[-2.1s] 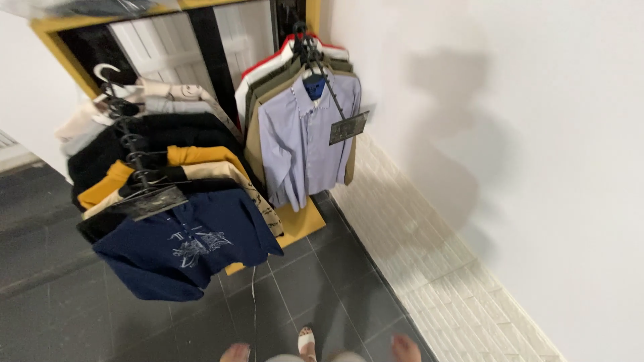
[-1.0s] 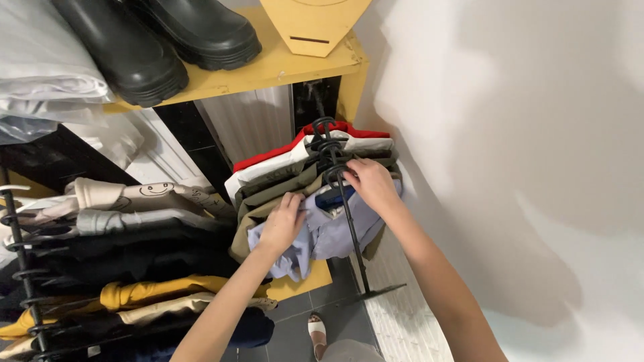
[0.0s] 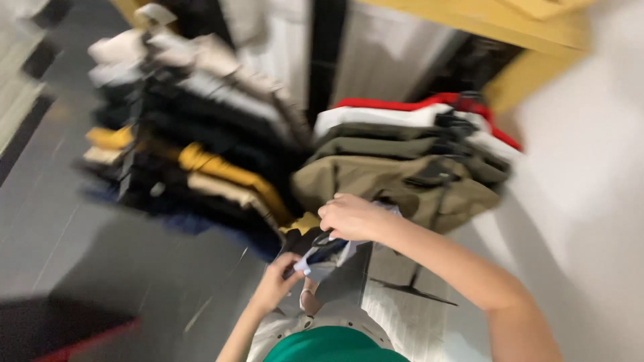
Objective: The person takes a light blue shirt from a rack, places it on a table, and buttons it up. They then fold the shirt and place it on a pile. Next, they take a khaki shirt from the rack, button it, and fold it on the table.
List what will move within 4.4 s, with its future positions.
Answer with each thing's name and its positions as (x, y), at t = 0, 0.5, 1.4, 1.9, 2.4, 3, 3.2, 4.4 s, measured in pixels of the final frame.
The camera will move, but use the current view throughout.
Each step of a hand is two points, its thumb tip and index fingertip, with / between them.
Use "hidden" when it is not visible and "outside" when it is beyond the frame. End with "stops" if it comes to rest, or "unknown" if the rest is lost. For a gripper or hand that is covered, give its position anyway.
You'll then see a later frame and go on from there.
light blue shirt on a black hanger: (332, 253) (219, 333) outside outside outside outside outside outside
left hand: (305, 271)/(304, 263) outside outside outside outside unknown
right hand: (332, 237)/(336, 233) (228, 308)/(219, 297) outside outside outside unknown

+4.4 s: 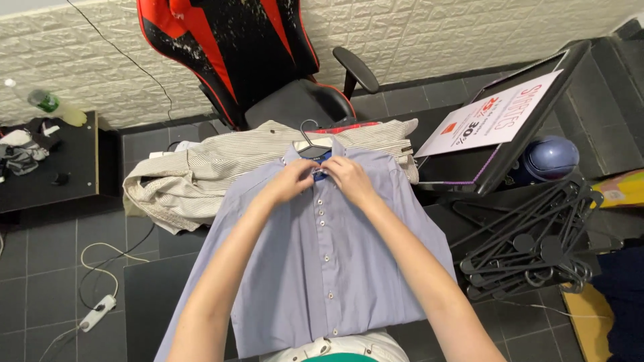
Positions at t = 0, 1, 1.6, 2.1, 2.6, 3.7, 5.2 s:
left hand: (312, 180)/(319, 166) (312, 168)/(313, 169) (316, 210)/(326, 196) (319, 206)/(320, 202) (319, 206)/(326, 200) (321, 210)/(322, 206) (313, 211)/(310, 212)
right hand: (325, 169)/(321, 168) (342, 189)/(333, 185) (344, 192)/(330, 185) (331, 197)/(323, 198) (333, 202)/(330, 203) (331, 210)/(327, 209) (337, 215)/(332, 211)

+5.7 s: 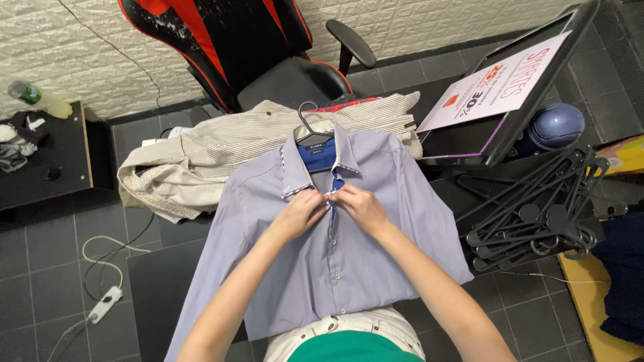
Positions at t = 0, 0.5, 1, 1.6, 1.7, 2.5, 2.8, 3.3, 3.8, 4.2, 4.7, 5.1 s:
right hand: (334, 197)/(333, 202) (336, 202)/(332, 197) (336, 198)/(334, 196) (335, 202)/(333, 201) (335, 204)/(333, 204) (336, 209)/(324, 194) (336, 200)/(331, 199) (334, 210)/(326, 207) (336, 205)/(331, 207) (337, 206)/(332, 207) (334, 213)/(331, 212) (336, 214)/(334, 211)

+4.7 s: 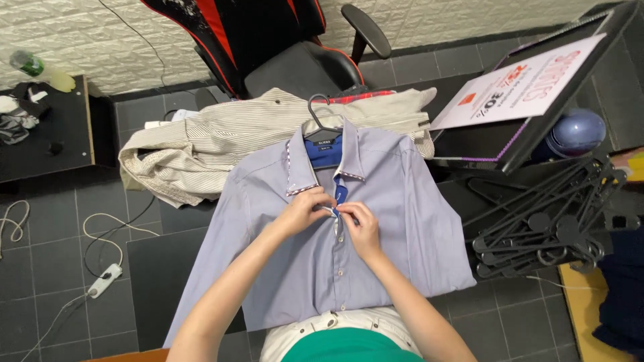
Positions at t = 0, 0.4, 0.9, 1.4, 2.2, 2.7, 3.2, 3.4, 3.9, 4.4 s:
left hand: (334, 216)/(332, 208) (336, 216)/(331, 211) (329, 213)/(325, 209) (327, 217)/(326, 213) (328, 215)/(328, 211) (330, 216)/(326, 211) (343, 252)/(351, 235) (341, 246)/(339, 239) (335, 243)/(333, 243) (338, 244)/(334, 242)
right hand: (341, 211)/(337, 209) (343, 212)/(340, 208) (343, 210)/(337, 208) (340, 216)/(336, 213) (338, 215)/(340, 215) (339, 217)/(333, 213) (367, 214)/(362, 210) (354, 233)/(337, 221) (350, 239)/(345, 241) (350, 247)/(336, 242)

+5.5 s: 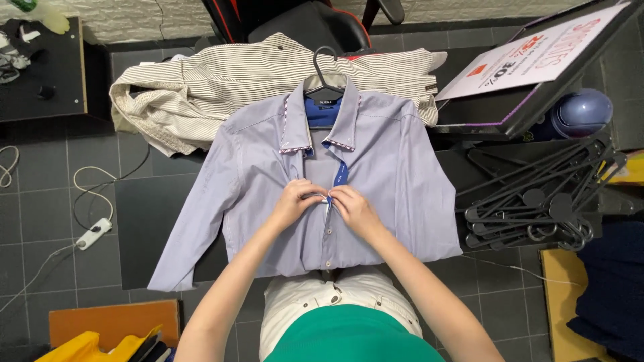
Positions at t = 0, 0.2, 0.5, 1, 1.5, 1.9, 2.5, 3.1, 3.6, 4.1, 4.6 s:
left hand: (326, 198)/(327, 194) (327, 199)/(328, 194) (325, 198)/(324, 195) (324, 199)/(322, 196) (324, 218)/(332, 206) (327, 235)/(328, 232) (323, 229)/(325, 224) (321, 226)/(318, 223) (327, 231)/(326, 227) (323, 227)/(323, 223) (308, 212)/(310, 211)
right hand: (334, 198)/(327, 196) (333, 203)/(334, 205) (331, 205)/(329, 196) (334, 199)/(327, 199) (359, 202)/(354, 199) (339, 227)/(329, 225) (336, 229)/(331, 227) (342, 235)/(331, 230) (333, 228)/(332, 228) (330, 225)/(325, 222) (341, 234)/(338, 233)

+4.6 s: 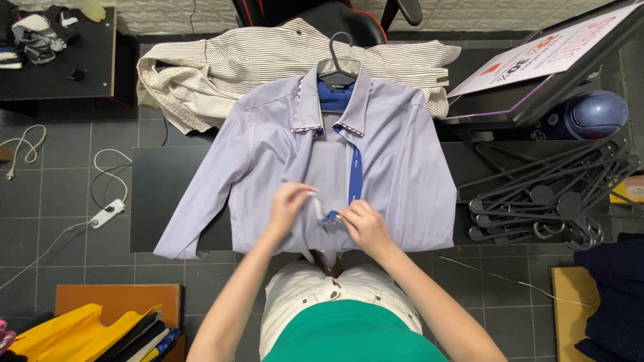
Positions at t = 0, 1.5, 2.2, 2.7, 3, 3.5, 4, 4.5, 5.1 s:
left hand: (311, 192)/(313, 191) (328, 233)/(328, 226) (330, 233)/(328, 228) (328, 228)/(330, 227) (323, 228)/(326, 225) (307, 215)/(311, 214) (282, 173)/(286, 168) (311, 205)/(318, 195) (312, 210)/(309, 208)
right hand: (341, 215)/(339, 214) (337, 229)/(330, 227) (338, 231)/(333, 232) (339, 229)/(334, 227) (332, 227)/(325, 220) (347, 233)/(343, 234) (363, 186)/(358, 185) (356, 169)/(349, 163) (326, 198)/(322, 198)

